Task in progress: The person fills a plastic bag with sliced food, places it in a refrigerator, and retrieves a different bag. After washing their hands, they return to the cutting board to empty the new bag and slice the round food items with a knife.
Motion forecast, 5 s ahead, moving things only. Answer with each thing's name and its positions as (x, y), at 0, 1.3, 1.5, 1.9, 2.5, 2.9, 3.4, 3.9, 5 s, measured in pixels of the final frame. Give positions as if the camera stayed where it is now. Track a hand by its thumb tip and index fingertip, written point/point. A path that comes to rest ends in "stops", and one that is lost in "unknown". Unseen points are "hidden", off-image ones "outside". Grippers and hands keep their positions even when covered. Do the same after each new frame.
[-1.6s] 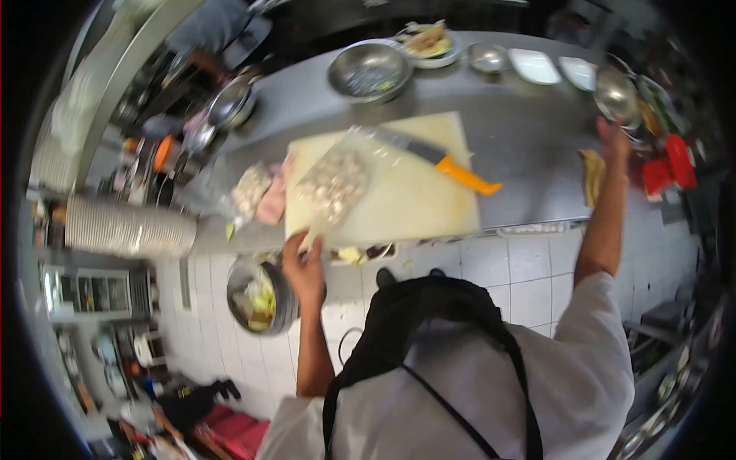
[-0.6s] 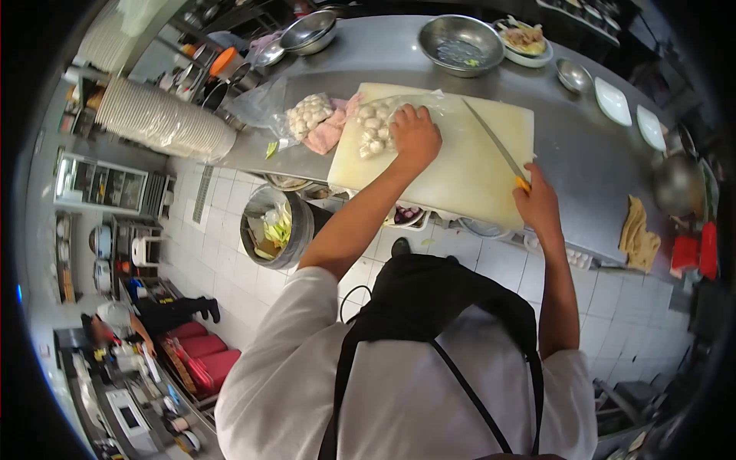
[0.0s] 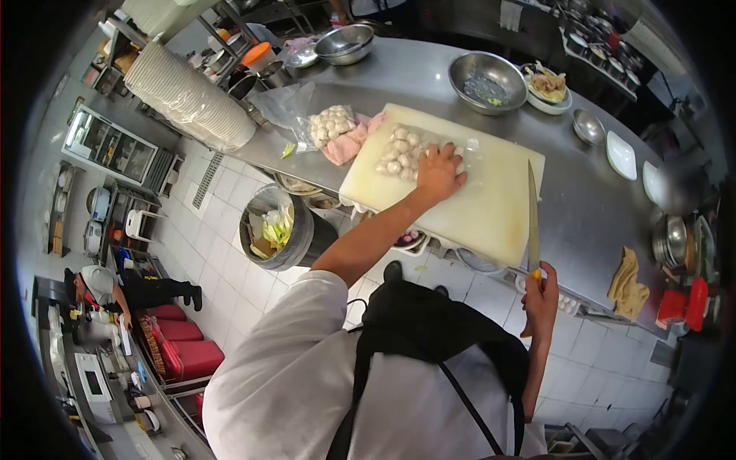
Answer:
knife with orange handle: (534, 244) (519, 251) (518, 249) (521, 255) (513, 288) (505, 276) (516, 263) (518, 260) (509, 257)
pale food ball: hidden (474, 215) (474, 215) (474, 215) hidden hidden hidden (492, 207) hidden
pale food ball: hidden (457, 169) (435, 173) stops
left hand: (463, 177)/(458, 162) (450, 174)/(455, 161) (438, 161)/(440, 149) (461, 187)/(464, 175) (492, 214)/(493, 209) (491, 214)/(492, 209) (478, 217)/(478, 204) (490, 212)/(491, 204) (470, 201)/(470, 190)
right hand: (531, 278)/(538, 265) (515, 281)/(523, 273) (514, 281)/(523, 273) (519, 292)/(525, 285) (516, 325)/(521, 320) (507, 309)/(513, 306) (517, 303)/(521, 304) (519, 293)/(523, 294) (510, 292)/(514, 293)

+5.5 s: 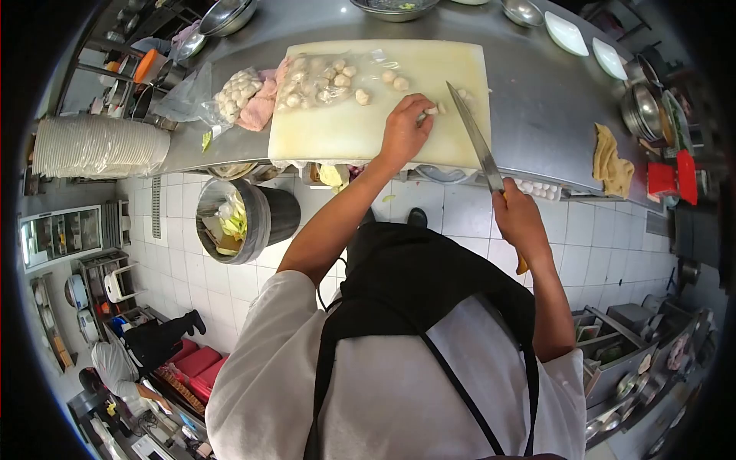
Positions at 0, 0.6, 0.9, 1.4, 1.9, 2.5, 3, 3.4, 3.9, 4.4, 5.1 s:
knife with orange handle: (485, 159) (487, 175) (483, 180) (472, 152) (471, 173) (482, 183) (470, 175) (480, 157) (453, 159) (471, 168) (458, 165)
pale food ball: (401, 84) (401, 84) (401, 84) (401, 84) (401, 84) (401, 84) (401, 84) (403, 98) (406, 117) (411, 113) (415, 112)
left hand: (431, 118)/(430, 105) (434, 116)/(432, 106) (435, 116)/(434, 107) (437, 118)/(435, 107) (424, 126)/(419, 115) (430, 116)/(431, 111) (432, 118)/(432, 113) (414, 88)/(411, 76) (408, 126)/(408, 111) (421, 117)/(419, 110) (418, 116)/(417, 109)
right hand: (498, 196)/(501, 193) (501, 207)/(506, 205) (498, 217)/(504, 214) (484, 183)/(489, 178) (486, 206)/(491, 203) (500, 220)/(505, 219) (487, 205)/(491, 203) (496, 199)/(500, 199) (470, 192)/(474, 192) (488, 203)/(493, 202) (475, 195)/(481, 192)

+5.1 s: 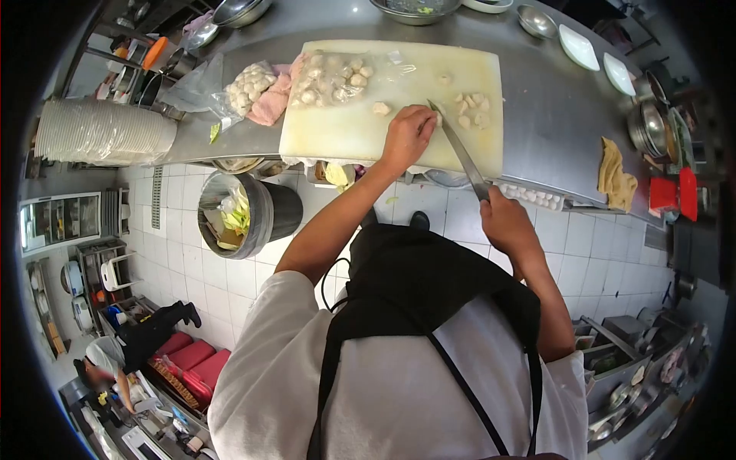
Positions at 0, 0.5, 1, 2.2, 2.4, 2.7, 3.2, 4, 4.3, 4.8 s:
knife with orange handle: (471, 172) (473, 186) (481, 190) (480, 161) (472, 180) (474, 187) (459, 154) (468, 150) (469, 155) (474, 179)
pale food ball: (381, 108) (381, 108) (381, 108) (422, 118) (415, 117) (415, 117) hidden hidden hidden hidden
pale food ball: hidden hidden hidden hidden hidden hidden hidden (408, 96) (421, 109) (418, 112)
left hand: (434, 121)/(434, 114) (420, 131)/(417, 118) (430, 122)/(429, 117) (417, 122)/(417, 114) (418, 122)/(418, 116) (419, 123)/(418, 115) (414, 120)/(413, 113) (413, 104)/(405, 87) (420, 119)/(416, 103) (423, 113)/(418, 108)
right hand: (487, 203)/(492, 200) (493, 222)/(498, 221) (501, 228)/(506, 226) (495, 197)/(499, 194) (493, 215)/(497, 214) (494, 222)/(499, 220) (479, 190)/(484, 186) (481, 185)/(485, 184) (483, 186)/(486, 184) (493, 216)/(498, 214)

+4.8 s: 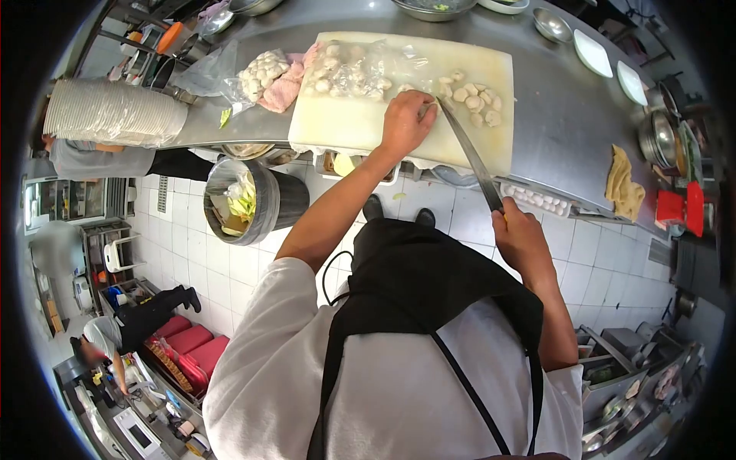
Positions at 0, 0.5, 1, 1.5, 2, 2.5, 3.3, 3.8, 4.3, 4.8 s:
knife with orange handle: (482, 175) (472, 170) (465, 170) (478, 165) (476, 179) (466, 165) (477, 163) (468, 174) (475, 162) (469, 166)
left hand: (433, 107)/(429, 102) (434, 111)/(431, 104) (411, 119)/(406, 106) (426, 118)/(424, 108) (420, 116)/(419, 111) (424, 118)/(423, 110) (424, 118)/(422, 108) (422, 119)/(420, 113) (413, 120)/(410, 107) (418, 124)/(415, 113)
right hand: (499, 213)/(503, 211) (484, 197)/(489, 199) (487, 208)/(493, 211) (497, 199)/(501, 197) (499, 217)/(504, 218) (484, 192)/(489, 195) (495, 199)/(498, 196) (484, 206)/(490, 208) (495, 204)/(500, 207) (488, 204)/(495, 205)

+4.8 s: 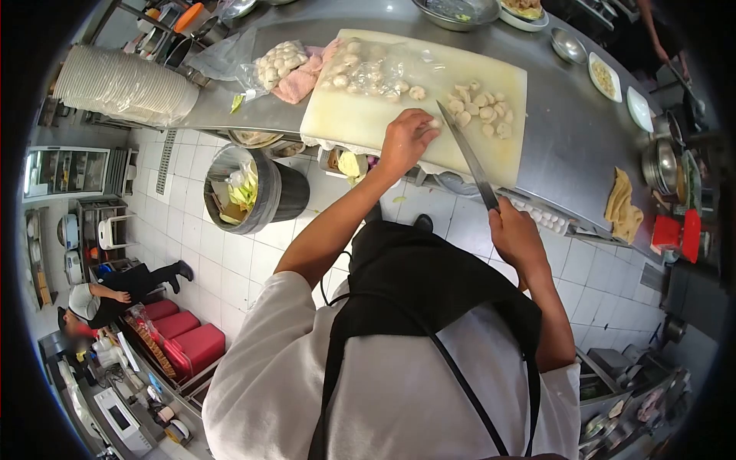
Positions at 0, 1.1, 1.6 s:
left hand: (432, 129)/(430, 118) (424, 105)/(424, 94) (421, 116)/(425, 98)

